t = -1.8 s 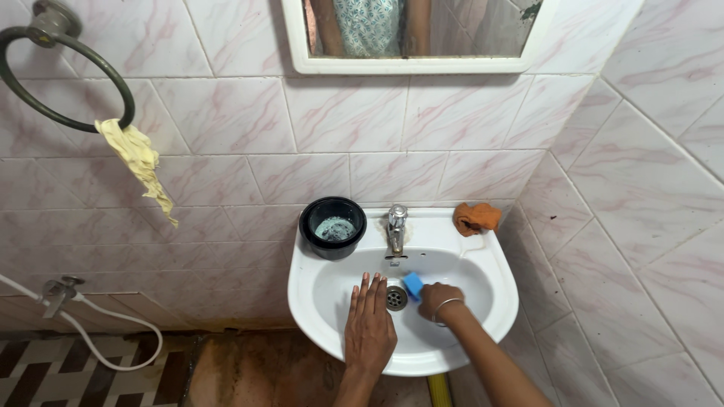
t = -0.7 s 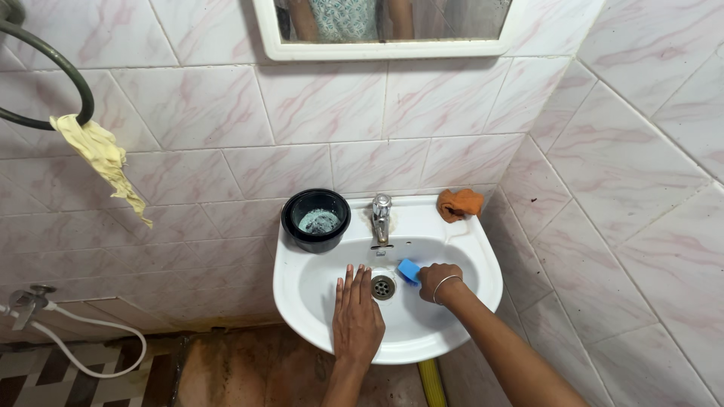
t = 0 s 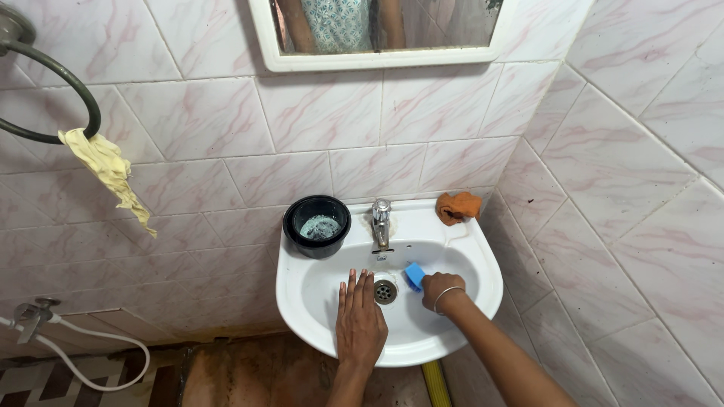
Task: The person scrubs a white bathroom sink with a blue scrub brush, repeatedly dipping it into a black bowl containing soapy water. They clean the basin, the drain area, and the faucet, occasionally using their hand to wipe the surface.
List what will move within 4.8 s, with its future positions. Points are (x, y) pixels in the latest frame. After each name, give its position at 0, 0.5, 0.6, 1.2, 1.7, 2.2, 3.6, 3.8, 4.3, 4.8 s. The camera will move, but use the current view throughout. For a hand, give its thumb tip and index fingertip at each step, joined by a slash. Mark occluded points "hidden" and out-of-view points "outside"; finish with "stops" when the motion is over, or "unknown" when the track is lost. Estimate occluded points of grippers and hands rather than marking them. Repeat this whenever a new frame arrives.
blue scrub brush: (415, 276) (409, 297) (432, 288) (440, 305) (381, 327) (393, 335) (484, 314) (502, 292) (497, 292) (487, 318)
left hand: (371, 305)/(368, 275) (368, 303)/(363, 274) (369, 302)/(364, 275) (341, 312)/(328, 285) (349, 309)/(336, 283) (352, 315)/(347, 284) (415, 328)/(405, 297) (413, 328)/(404, 298) (414, 330)/(397, 298) (431, 333)/(416, 304)
right hand: (431, 295)/(431, 291) (423, 315)/(421, 307) (443, 305)/(444, 300) (453, 312)/(445, 309) (405, 345)/(390, 329) (420, 369)/(404, 347) (490, 356)/(490, 338) (508, 311)/(508, 308) (502, 328)/(502, 300) (493, 362)/(492, 334)

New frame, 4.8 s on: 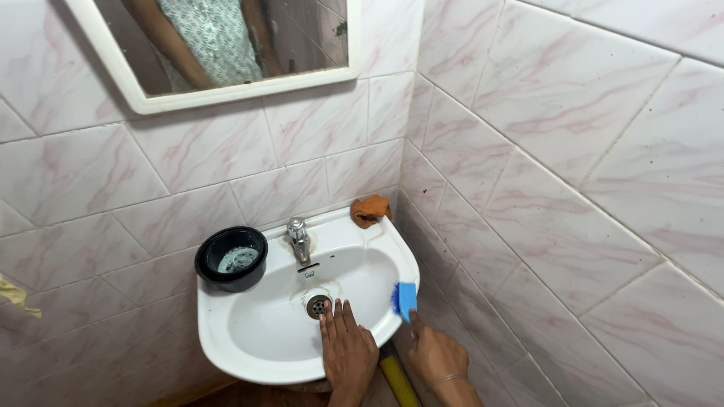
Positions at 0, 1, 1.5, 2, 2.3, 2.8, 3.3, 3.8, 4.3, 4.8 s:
blue scrub brush: (406, 300) (236, 255) (230, 251) (252, 234) (365, 262) (414, 278) (419, 295) (418, 267) (401, 239) (408, 254)
left hand: (360, 328)/(342, 305) (268, 328)/(243, 307) (270, 324)/(246, 302) (271, 329)/(245, 308) (277, 327)/(253, 304) (379, 320)/(358, 293) (385, 321)/(374, 288) (379, 311)/(357, 286) (374, 311)/(353, 288) (374, 309)/(350, 290)
right hand: (417, 338)/(414, 313) (250, 263)/(258, 263) (238, 263)/(246, 259) (270, 248)/(259, 244) (374, 279)/(370, 270) (419, 303)/(424, 298) (430, 321)/(424, 303) (425, 295)/(423, 286) (408, 258)/(411, 254) (411, 280)/(411, 271)

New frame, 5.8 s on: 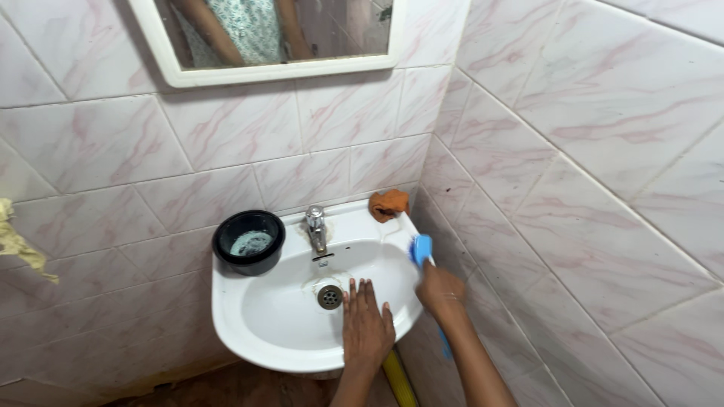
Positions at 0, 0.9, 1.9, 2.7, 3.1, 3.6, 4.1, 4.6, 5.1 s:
blue scrub brush: (422, 251) (428, 267) (420, 299) (420, 310) (429, 268) (427, 264) (417, 297) (408, 322) (341, 340)
left hand: (386, 306)/(366, 282) (384, 306)/(364, 283) (344, 319)/(327, 294) (348, 318)/(332, 293) (345, 314)/(332, 293) (341, 318)/(327, 296) (342, 318)/(328, 296) (315, 329)/(293, 300) (264, 333)/(226, 315)
right hand: (428, 279)/(426, 267) (433, 297)/(431, 278) (414, 330)/(429, 312) (421, 354)/(431, 323) (426, 296)/(432, 288) (425, 290)/(427, 285) (416, 326)/(422, 312) (415, 373)/(418, 329) (374, 361)/(350, 346)

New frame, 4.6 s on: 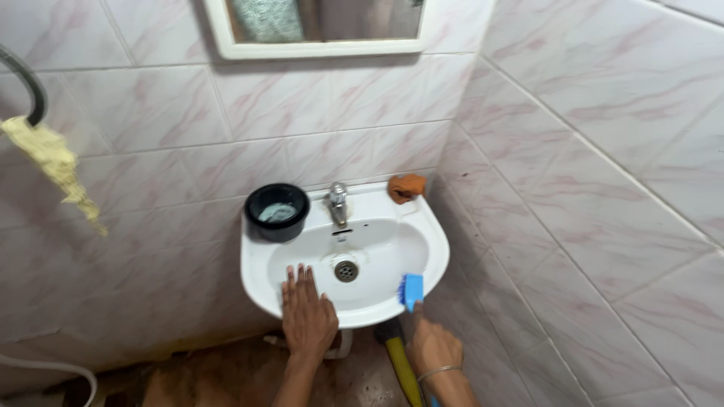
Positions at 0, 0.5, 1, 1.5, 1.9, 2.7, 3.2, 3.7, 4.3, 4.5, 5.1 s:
blue scrub brush: (412, 292) (350, 303) (305, 295) (269, 281) (283, 292) (260, 259) (260, 259) (246, 257) (251, 259) (248, 235) (234, 239)
left hand: (325, 295)/(307, 267) (279, 296)/(245, 277) (256, 299)/(245, 275) (250, 293)/(242, 276) (248, 296)/(244, 280) (248, 292)/(198, 299) (251, 291)/(200, 300) (252, 291)/(200, 308) (254, 293)/(201, 311) (255, 293)/(204, 312) (244, 303)/(203, 326)
right hand: (417, 337)/(421, 300) (380, 323)/(358, 310) (339, 310)/(315, 297) (301, 298)/(277, 287) (315, 303)/(291, 298) (286, 277)/(269, 265) (287, 281)/(274, 270) (270, 273)/(266, 269) (271, 282)/(269, 273) (263, 258)/(264, 251) (257, 260)/(250, 253)

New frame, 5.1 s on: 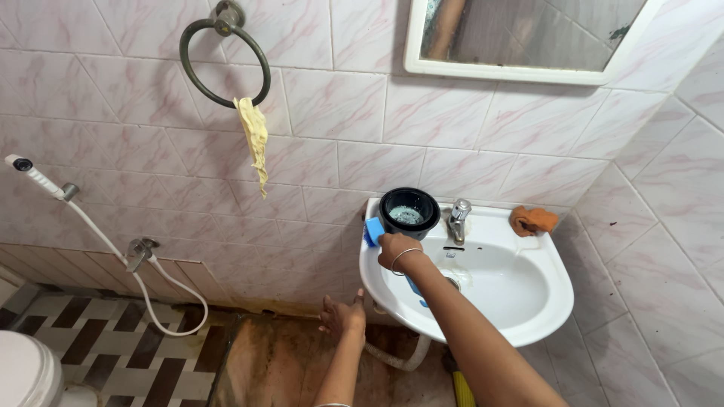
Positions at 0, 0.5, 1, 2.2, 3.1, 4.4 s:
blue scrub brush: (373, 232) (413, 299) (406, 282) (382, 277) (382, 243) (385, 243)
left hand: (362, 291)/(322, 298) (354, 311)/(320, 324) (377, 299)/(377, 290) (356, 326)/(360, 300) (357, 330)/(366, 310) (357, 334)/(366, 317)
right hand: (388, 257)/(381, 249) (442, 321)/(420, 308) (428, 308)/(413, 292) (398, 309)/(390, 286) (390, 269)/(386, 259) (395, 270)/(393, 262)

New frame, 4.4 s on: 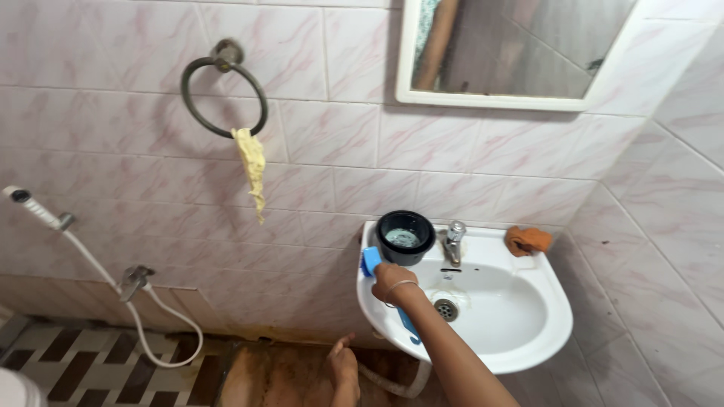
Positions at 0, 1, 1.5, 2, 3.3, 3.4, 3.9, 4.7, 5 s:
blue scrub brush: (371, 261) (398, 315) (433, 333) (425, 332) (419, 316) (426, 319) (459, 360) (456, 319) (447, 313)
left hand: (346, 355)/(354, 336) (353, 337)/(359, 321) (374, 317)/(351, 300) (417, 298)/(408, 272) (427, 300)/(416, 279) (427, 300)/(417, 282) (422, 295)/(413, 283) (415, 292)/(405, 280) (418, 293)/(404, 281)
right hand: (381, 288)/(380, 280) (415, 347)/(400, 322) (453, 358)/(434, 350) (445, 355)/(424, 342) (431, 331)/(439, 342) (438, 333)/(435, 341) (430, 328)/(437, 335) (463, 332)/(476, 331) (460, 330)/(460, 326)

